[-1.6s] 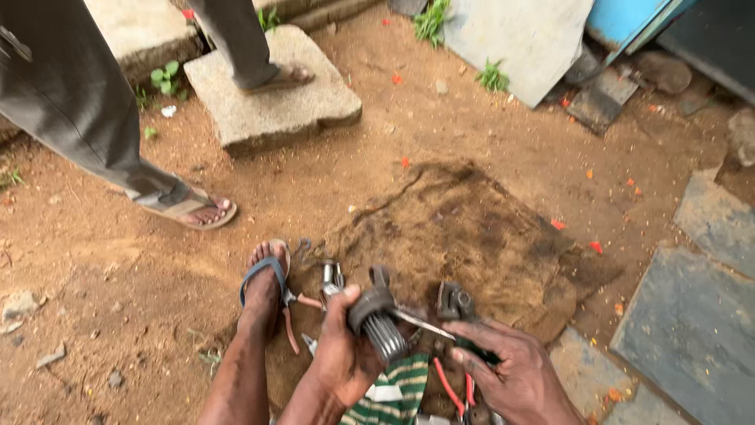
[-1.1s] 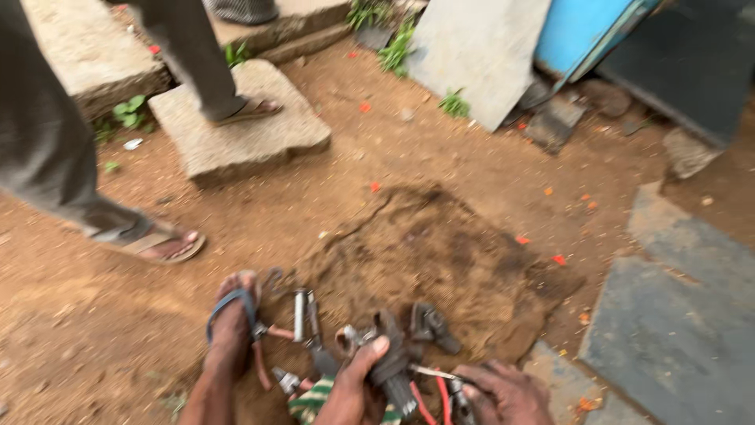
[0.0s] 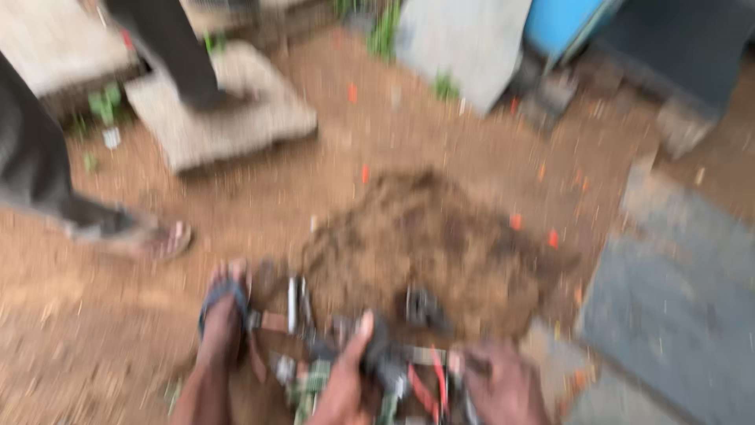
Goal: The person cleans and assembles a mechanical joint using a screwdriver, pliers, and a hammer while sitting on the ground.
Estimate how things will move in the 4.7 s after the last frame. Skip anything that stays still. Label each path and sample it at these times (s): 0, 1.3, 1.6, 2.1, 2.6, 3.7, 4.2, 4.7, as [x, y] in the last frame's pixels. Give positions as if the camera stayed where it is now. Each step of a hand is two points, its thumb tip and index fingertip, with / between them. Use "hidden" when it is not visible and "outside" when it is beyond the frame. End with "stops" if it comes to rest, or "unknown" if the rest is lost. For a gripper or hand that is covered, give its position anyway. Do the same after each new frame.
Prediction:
splined metal yoke shaft: [375, 352] [391, 350] [391, 350] [387, 351] [388, 355] [393, 365] [391, 373] [387, 372]
green-handled screwdriver: [439, 358] [452, 357] [449, 355] [462, 369] [448, 366] [467, 364] [459, 384] [472, 399]
left hand: [334, 286]/[351, 292] [392, 319]/[403, 334] [391, 319]/[401, 332] [368, 320]/[404, 337] [371, 324]/[408, 345] [367, 332]/[402, 350] [377, 345]/[401, 360] [369, 343]/[399, 366]
right hand: [451, 363]/[456, 347] [462, 366]/[463, 355] [459, 367]/[460, 352] [460, 373]/[456, 365] [446, 374]/[443, 361] [460, 387]/[445, 357] [455, 414]/[439, 380] [466, 421]/[454, 399]

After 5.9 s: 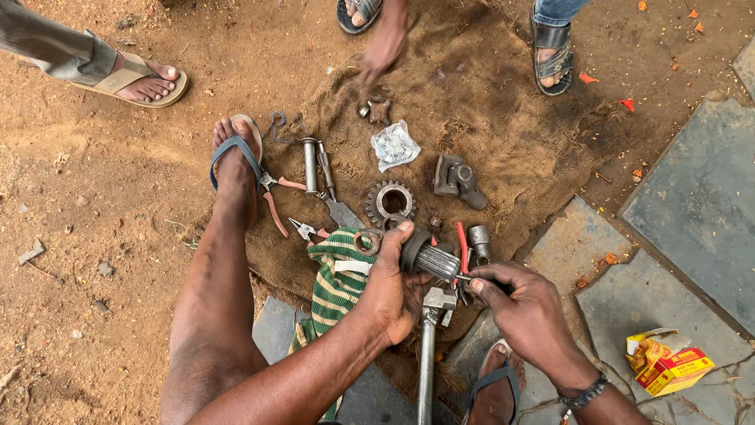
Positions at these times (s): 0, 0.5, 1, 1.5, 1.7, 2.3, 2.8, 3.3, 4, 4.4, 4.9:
splined metal yoke shaft: [416, 251] [418, 255] [337, 247] [330, 248] [333, 248] [326, 273] [321, 272] [324, 278] [327, 280] stops
green-handled screwdriver: [481, 281] [478, 288] [404, 251] [357, 227] stops
rusty universal joint cross: [379, 111] [379, 111] [379, 111] [379, 111] [379, 111] [373, 113] [383, 144] stops
left hand: [404, 226]/[424, 242] [410, 231]/[431, 241] [313, 220]/[351, 229] [303, 231]/[343, 235] [306, 233]/[342, 235] [182, 111]/[195, 126] [184, 111]/[180, 134] [178, 159]/[205, 132] [217, 166]/[201, 121] [204, 177]/[211, 126] [202, 177]/[210, 129]
right hand: [478, 288]/[474, 277] [474, 298]/[467, 291] [424, 212]/[424, 184] [396, 174]/[403, 171] [406, 165]/[418, 157] [377, 126]/[378, 100] [389, 153]/[376, 134] [388, 162]/[375, 137] [389, 145]/[366, 137] [385, 146]/[365, 139] [383, 146]/[364, 142]

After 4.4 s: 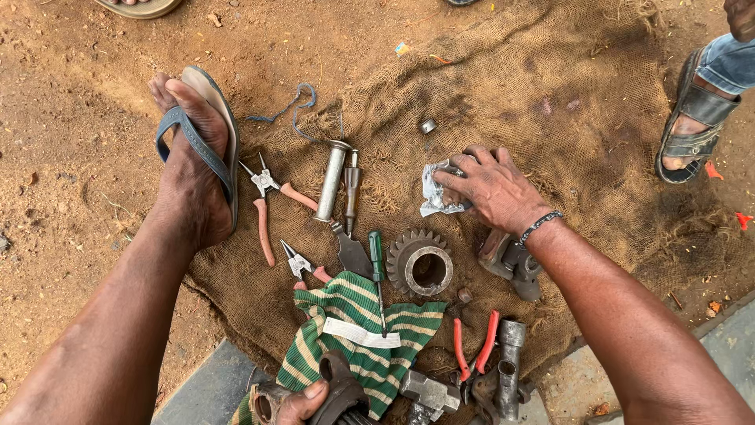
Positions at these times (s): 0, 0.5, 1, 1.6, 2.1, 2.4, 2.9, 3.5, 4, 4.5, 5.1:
rusty universal joint cross: [453, 189] [451, 191] [451, 191] [451, 193] [501, 177] [495, 182] [455, 188] stops
left hand: [194, 170]/[226, 97] [191, 169]/[224, 97] [194, 171]/[223, 97] [208, 166]/[222, 90] [242, 156]/[204, 85] [164, 162]/[221, 103] [194, 164]/[219, 97] [194, 166]/[221, 100] [190, 166]/[222, 101] [185, 165]/[214, 97] [175, 95]/[167, 101]
right hand: [460, 196]/[436, 175] [458, 197]/[434, 178] [454, 193]/[435, 175] [454, 195]/[434, 178] [494, 207]/[498, 151] [471, 209]/[508, 162] [433, 213]/[473, 167] stops

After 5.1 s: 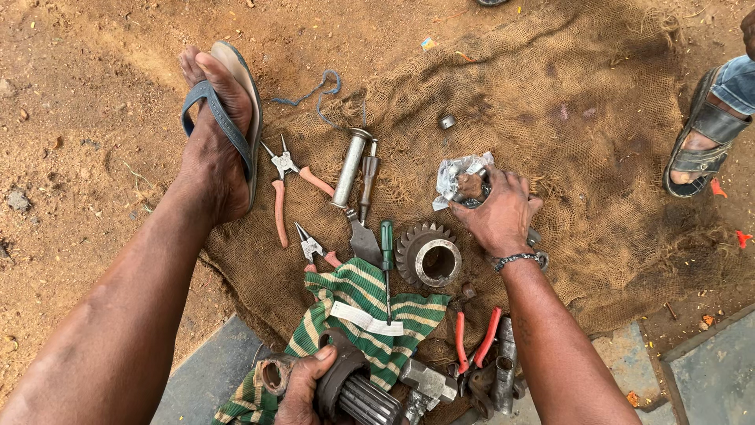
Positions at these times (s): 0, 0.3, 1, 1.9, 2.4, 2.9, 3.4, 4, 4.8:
splined metal yoke shaft: [343, 380] [341, 379] [343, 379] [347, 380] [348, 383] [357, 410] [333, 361] outside hidden
green striped cloth: [366, 321] [366, 321] [366, 321] [366, 321] [366, 321] [366, 321] [359, 356] outside outside
rusty universal joint cross: [471, 187] [470, 188] [470, 189] [469, 188] [536, 201] [537, 220] stops
left hand: [208, 71]/[195, 78] [200, 55]/[190, 69] [224, 146]/[245, 78] [204, 151]/[247, 84] [204, 160]/[230, 99] [339, 363]/[376, 384] [313, 331]/[351, 332] [458, 422]/[449, 391] unknown
right hand: [450, 212]/[492, 169] [449, 213]/[489, 169] [448, 214]/[488, 171] [449, 214]/[488, 172] [513, 212]/[551, 195] [457, 291]/[467, 281] [332, 389]/[355, 365] outside outside

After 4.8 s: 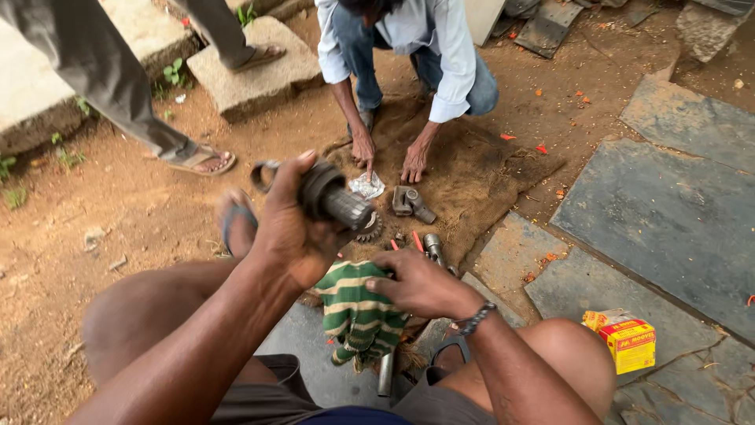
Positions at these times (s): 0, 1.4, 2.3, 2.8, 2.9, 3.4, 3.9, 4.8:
splined metal yoke shaft: [323, 192] [338, 137] [368, 164] [375, 202] [380, 201] [378, 195] [389, 190] [374, 178]
green striped cloth: [360, 309] [381, 172] [385, 197] [382, 285] [391, 283] [393, 274] [430, 235] [416, 224]
left hand: [306, 162]/[333, 177] [368, 155]/[374, 150] [387, 177]/[389, 167] [392, 200]/[407, 193] [404, 207]/[411, 195] [411, 209]/[405, 165] [403, 196]/[395, 161] [399, 182]/[395, 145]
right hand: [371, 286]/[370, 282] [377, 168]/[379, 152] [372, 225]/[377, 206] [403, 257]/[397, 244] [396, 251]/[400, 240] [416, 245]/[411, 235] [389, 251]/[405, 233] [413, 199]/[413, 193]

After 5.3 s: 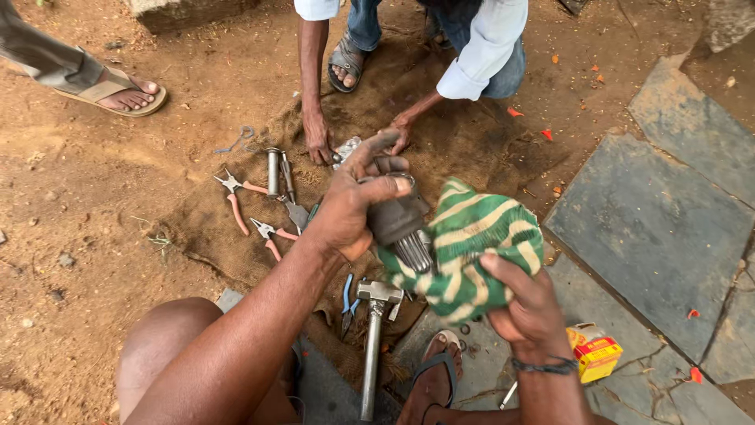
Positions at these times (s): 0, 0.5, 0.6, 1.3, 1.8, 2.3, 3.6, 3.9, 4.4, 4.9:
splined metal yoke shaft: [396, 220] [403, 228] [410, 233] [427, 251] [347, 250] [294, 250] stops
green striped cloth: [478, 250] [447, 268] [454, 267] [484, 253] [469, 285] [483, 278] [520, 247] [484, 271] [508, 266] [405, 293]
left hand: [402, 195]/[400, 137] [385, 164]/[396, 177] [418, 192]/[410, 193] [410, 220]/[423, 239] [354, 245]/[327, 257] [532, 275]/[493, 254] [564, 314]/[521, 250] [502, 250]/[504, 239] [548, 284]/[520, 259] [358, 155]/[355, 166]
right hand: [486, 258]/[477, 221] [440, 264]/[451, 233] [454, 252]/[465, 226] [503, 222]/[510, 216] [485, 263]/[475, 257] [505, 271]/[500, 262] [527, 269]/[516, 265] [489, 289]/[480, 277] [527, 272]/[516, 269] [409, 331]/[410, 304]

